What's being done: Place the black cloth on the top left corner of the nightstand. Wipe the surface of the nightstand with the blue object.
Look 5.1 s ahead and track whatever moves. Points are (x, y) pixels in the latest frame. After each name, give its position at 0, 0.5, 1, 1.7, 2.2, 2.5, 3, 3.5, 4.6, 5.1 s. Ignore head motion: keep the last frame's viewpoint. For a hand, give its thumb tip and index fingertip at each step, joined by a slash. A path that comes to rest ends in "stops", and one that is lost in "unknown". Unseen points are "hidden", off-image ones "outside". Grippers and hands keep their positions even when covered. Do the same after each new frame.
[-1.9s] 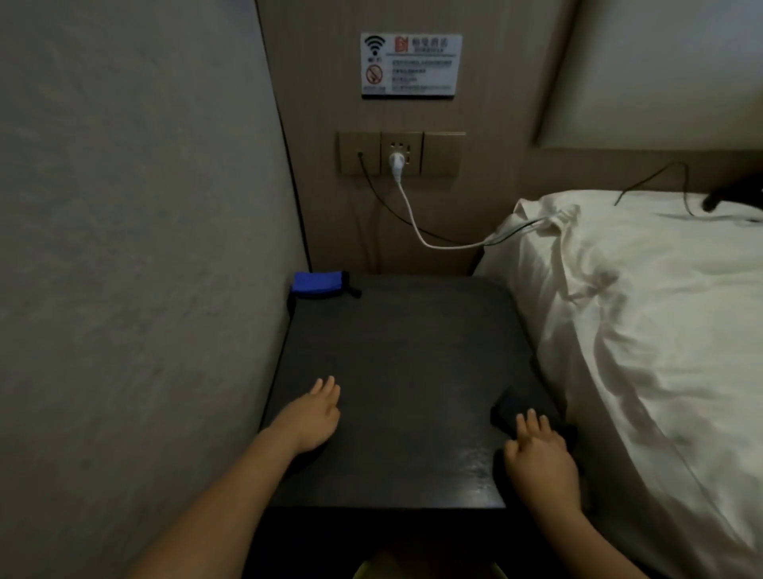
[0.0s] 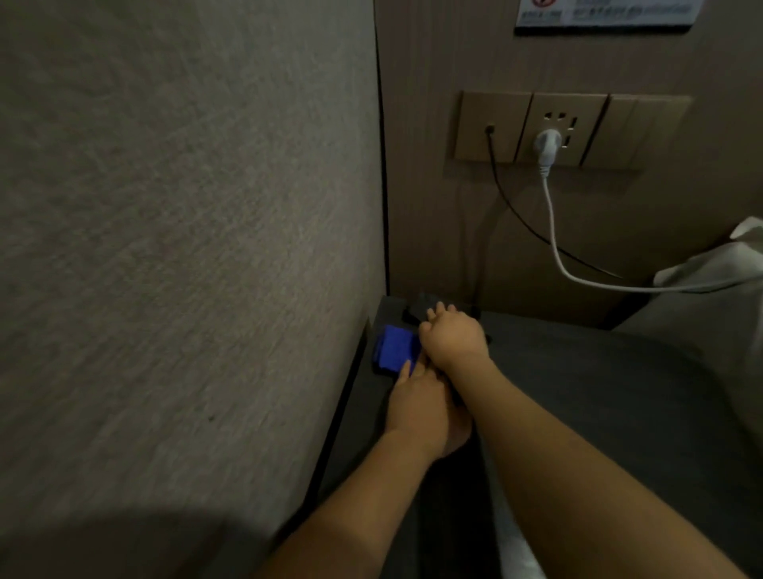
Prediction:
black folded cloth: (434, 313) (407, 307) stops
blue pouch with black trim: (408, 350) (395, 352) (503, 349) (510, 320) (554, 335) (685, 357) (702, 371) (697, 398) (412, 342) (388, 360)
left hand: (461, 395)/(451, 356) (468, 390)/(454, 374) (549, 393)/(534, 346) (423, 384)/(416, 340) (423, 385)/(416, 340) (426, 384)/(416, 341) (430, 391)/(415, 345) (433, 403)/(416, 355) unknown
right hand: (428, 317)/(432, 316) (408, 312)/(406, 320) (539, 336)/(527, 352) (474, 325)/(483, 308) (523, 352)/(517, 322) (639, 368)/(637, 336) (650, 379)/(652, 348) (636, 400)/(642, 365) (384, 355)/(391, 331) (362, 378)/(365, 343)

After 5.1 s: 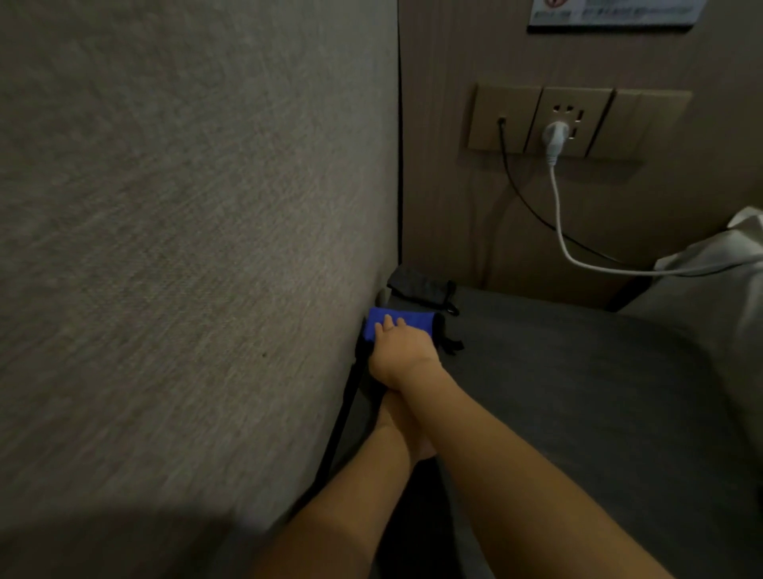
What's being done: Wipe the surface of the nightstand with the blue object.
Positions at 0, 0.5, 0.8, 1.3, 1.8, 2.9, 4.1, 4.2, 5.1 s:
blue pouch with black trim: (403, 326) (443, 338) (553, 356) (669, 377) (657, 401) (425, 367) (725, 467) (717, 468) (405, 391)
right hand: (378, 346)/(380, 316) (422, 356)/(418, 326) (535, 371)/(522, 335) (642, 389)/(640, 359) (619, 414)/(626, 383) (394, 402)/(385, 374) (676, 477)/(683, 440) (662, 479)/(673, 440) (347, 428)/(362, 402)

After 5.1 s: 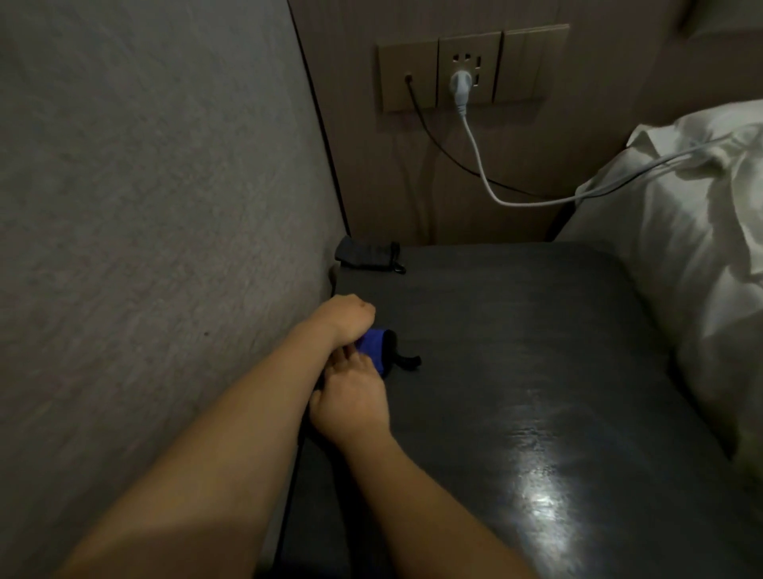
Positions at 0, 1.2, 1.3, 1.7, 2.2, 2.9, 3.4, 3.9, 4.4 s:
blue pouch with black trim: (365, 350) (645, 367) (643, 380) (592, 383) (369, 379) (401, 408) (611, 385) (665, 406) (421, 403)
left hand: (363, 304)/(357, 317) (379, 346)/(369, 313) (376, 345)/(369, 312) (368, 335)/(369, 313) (363, 319)/(359, 312) (368, 341)/(371, 313) (363, 360)/(365, 327) (367, 362)/(365, 327) (365, 347)/(363, 326)
right hand: (316, 393)/(329, 369) (610, 389)/(613, 355) (605, 402)/(609, 366) (546, 414)/(554, 405) (327, 433)/(344, 408) (377, 470)/(367, 443) (586, 424)/(578, 401) (619, 419)/(629, 390) (382, 452)/(388, 431)

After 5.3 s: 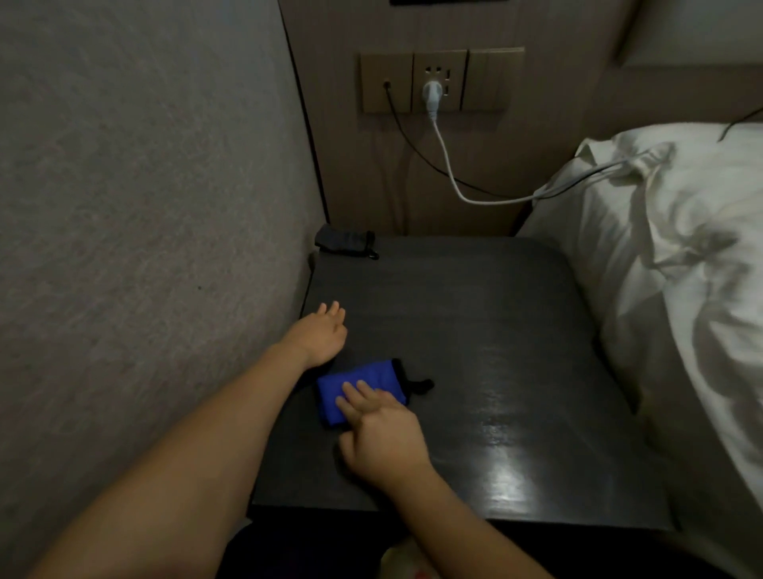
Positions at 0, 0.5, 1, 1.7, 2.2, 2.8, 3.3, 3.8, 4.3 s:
blue pouch with black trim: (362, 390) (570, 382) (588, 401) (396, 384) (314, 392) (503, 413) (626, 438) (422, 427) (315, 411)
left hand: (339, 323)/(338, 304) (342, 330)/(338, 306) (342, 346)/(336, 319) (339, 337)/(335, 319) (338, 328)/(334, 315) (344, 335)/(337, 317) (342, 336)/(336, 316) (337, 337)/(331, 318) (336, 332)/(332, 317)
right hand: (340, 454)/(332, 431) (550, 419)/(544, 386) (561, 423)/(561, 389) (354, 433)/(372, 399) (249, 475)/(265, 437) (481, 455)/(470, 444) (584, 452)/(591, 408) (373, 495)/(385, 459) (254, 491)/(275, 446)

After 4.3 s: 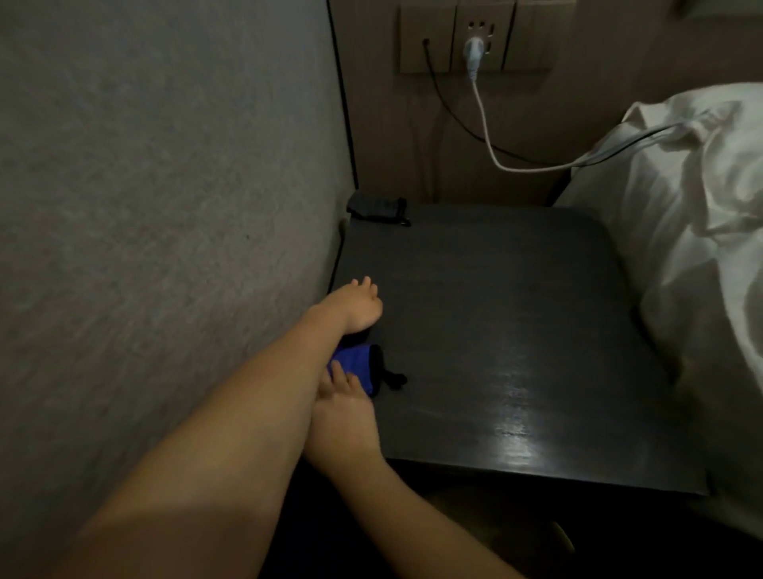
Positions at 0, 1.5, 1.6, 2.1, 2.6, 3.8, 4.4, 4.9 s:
blue pouch with black trim: (348, 369) (651, 443) (594, 439) (400, 377) (343, 407) (608, 330) (403, 265) (394, 261)
left hand: (370, 295)/(365, 281) (376, 302)/(369, 281) (374, 303)/(368, 281) (371, 303)/(363, 282) (373, 306)/(371, 282) (370, 301)/(369, 276) (369, 296)/(378, 255) (398, 285)/(394, 254)
right hand: (292, 438)/(310, 399) (600, 464)/(608, 443) (528, 504)/(547, 472) (343, 448)/(368, 412) (285, 508)/(297, 463) (573, 344)/(583, 311) (397, 286)/(378, 265) (412, 281)/(405, 255)

